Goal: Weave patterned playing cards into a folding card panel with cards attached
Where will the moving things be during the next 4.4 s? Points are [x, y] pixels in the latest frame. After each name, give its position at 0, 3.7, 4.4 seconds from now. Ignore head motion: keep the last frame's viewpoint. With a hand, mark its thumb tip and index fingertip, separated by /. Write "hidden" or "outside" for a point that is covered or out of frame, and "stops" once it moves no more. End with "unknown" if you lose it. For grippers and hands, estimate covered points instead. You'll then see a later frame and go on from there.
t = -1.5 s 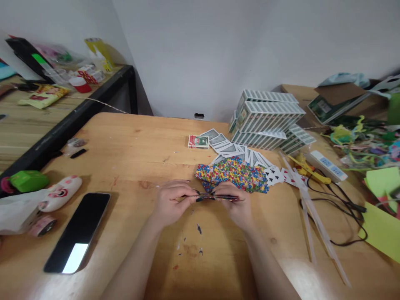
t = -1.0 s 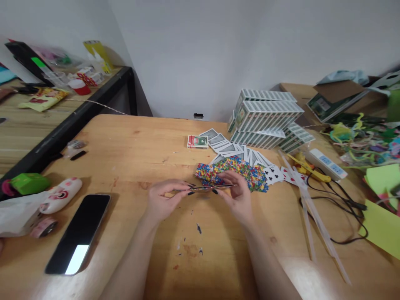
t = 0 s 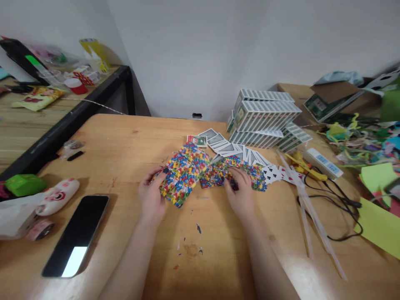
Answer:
wide woven panel of colorful patterned cards: [184, 174] [181, 188] [189, 187]
narrow woven strip of colorful patterned cards: [226, 172] [234, 180] [226, 194]
left hand: [167, 173]/[162, 169] [177, 172]/[184, 177] [177, 173]/[180, 176]
right hand: [227, 181]/[227, 171] [236, 186]/[239, 180] [225, 181]/[229, 172]

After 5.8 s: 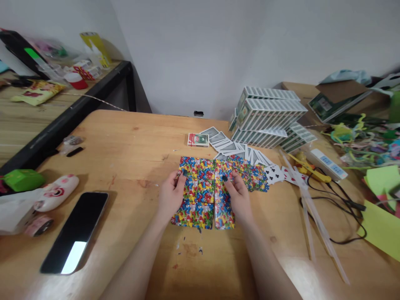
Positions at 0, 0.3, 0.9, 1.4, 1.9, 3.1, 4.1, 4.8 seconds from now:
narrow woven strip of colorful patterned cards: [224, 194] [223, 194] [223, 193] [222, 192] [221, 192] hidden [218, 189] [218, 190]

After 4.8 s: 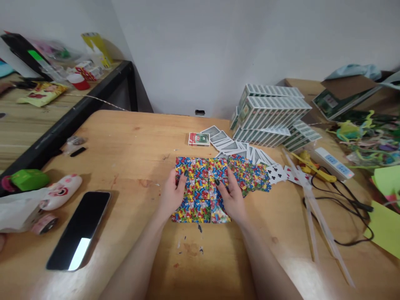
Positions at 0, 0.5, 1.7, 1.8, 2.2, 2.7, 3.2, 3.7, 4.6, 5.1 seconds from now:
wide woven panel of colorful patterned cards: [193, 189] [193, 190] [187, 184] [189, 180] [193, 177] [192, 178] [193, 178] [193, 179] [193, 203] [195, 203]
narrow woven strip of colorful patterned cards: [219, 190] [219, 190] [214, 182] [216, 179] [220, 177] [220, 178] [221, 178] [220, 179] [220, 205] [221, 206]
left hand: [185, 175]/[185, 177] [185, 176]/[185, 178] [182, 172]/[182, 170] [188, 177]/[188, 173] [195, 183]/[193, 179] [198, 186]/[196, 180] [199, 186]/[198, 180] [200, 189]/[198, 180] [191, 179]/[187, 169] [192, 180]/[189, 171]
right hand: [220, 183]/[229, 165] [219, 182]/[228, 165] [214, 186]/[223, 166] [216, 185]/[226, 166] [219, 183]/[230, 165] [220, 183]/[230, 164] [220, 183]/[228, 165] [220, 184]/[224, 166] [223, 181]/[223, 173] [223, 181]/[222, 173]

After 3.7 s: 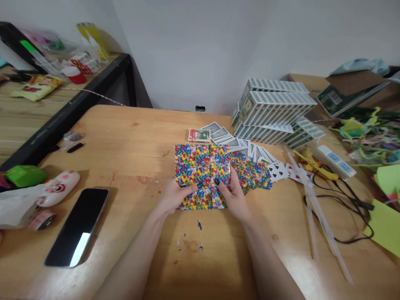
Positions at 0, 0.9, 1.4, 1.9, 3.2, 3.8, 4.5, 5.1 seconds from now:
wide woven panel of colorful patterned cards: [193, 177] [193, 201] [195, 201] [194, 200] [195, 182] [191, 173] [190, 173] [191, 185]
narrow woven strip of colorful patterned cards: [221, 177] [221, 202] [222, 203] [221, 202] [223, 184] [219, 171] [218, 172] [218, 187]
left hand: [200, 186]/[198, 177] [191, 176]/[187, 166] [192, 177]/[188, 168] [191, 176]/[186, 166] [199, 187]/[198, 181] [195, 182]/[193, 178] stops
right hand: [220, 181]/[225, 164] [223, 179]/[223, 170] [223, 179]/[223, 170] [222, 179]/[225, 168] [223, 177]/[221, 171] [218, 180]/[216, 181] [217, 182]/[215, 183] [215, 183]/[213, 180]

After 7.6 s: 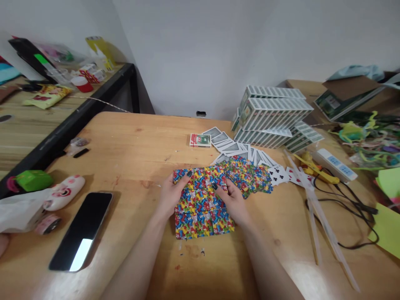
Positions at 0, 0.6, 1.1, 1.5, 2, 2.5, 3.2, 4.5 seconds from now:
wide woven panel of colorful patterned cards: [193, 203] [193, 202] [194, 198] [194, 190] [194, 190] [195, 190] [194, 200] [192, 211]
narrow woven strip of colorful patterned cards: [220, 199] [221, 200] [221, 198] [221, 188] [221, 189] [221, 188] [220, 199] [219, 212]
left hand: [192, 178]/[190, 176] [200, 191]/[198, 185] [203, 196]/[201, 186] [201, 192]/[199, 185] [203, 193]/[200, 183] [202, 194]/[200, 184] [201, 190]/[198, 183] [199, 185]/[199, 183]
right hand: [217, 186]/[215, 179] [218, 186]/[217, 175] [220, 184]/[218, 174] [221, 185]/[217, 186] [220, 186]/[216, 188] [219, 186]/[216, 191] [221, 185]/[221, 175] [220, 183]/[215, 176]

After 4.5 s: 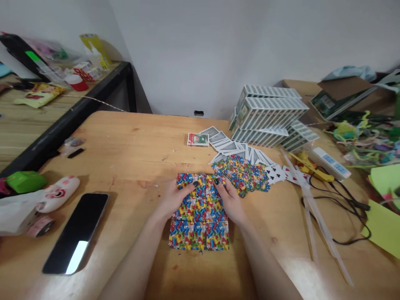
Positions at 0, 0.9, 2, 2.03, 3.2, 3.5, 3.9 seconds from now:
wide woven panel of colorful patterned cards: [190, 211] [195, 190] [194, 193] [194, 193] [193, 209] [192, 203] [195, 199]
narrow woven strip of colorful patterned cards: [217, 212] [221, 188] [218, 192] [218, 192] [216, 209] [215, 200] [218, 198]
left hand: [197, 184]/[196, 182] [199, 185]/[197, 181] [202, 187]/[201, 181] [203, 187]/[201, 181] [198, 184]/[197, 182] [192, 178]/[191, 177] [200, 187]/[200, 185]
right hand: [218, 182]/[213, 175] [220, 183]/[215, 180] [216, 186]/[212, 181] [216, 186]/[213, 181] [216, 184]/[212, 179] [214, 186]/[210, 186] [218, 184]/[214, 182]

